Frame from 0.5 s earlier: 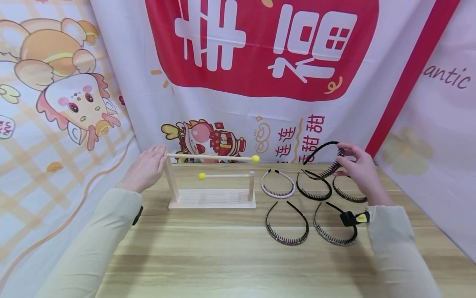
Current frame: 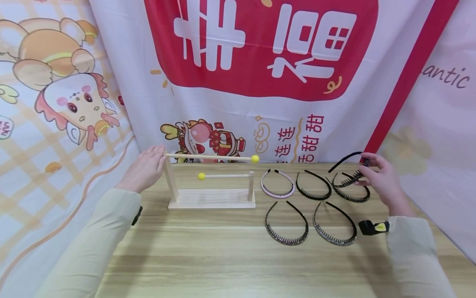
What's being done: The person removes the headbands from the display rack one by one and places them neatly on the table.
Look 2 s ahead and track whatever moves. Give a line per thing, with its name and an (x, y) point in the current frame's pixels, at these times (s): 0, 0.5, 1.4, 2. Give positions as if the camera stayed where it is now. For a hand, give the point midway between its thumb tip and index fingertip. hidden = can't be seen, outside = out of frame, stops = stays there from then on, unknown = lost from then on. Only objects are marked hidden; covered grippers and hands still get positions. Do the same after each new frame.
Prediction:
black toothed headband: (351, 170) (372, 185) (382, 209) hidden
right hand: (354, 161) (374, 175) (389, 208) unknown

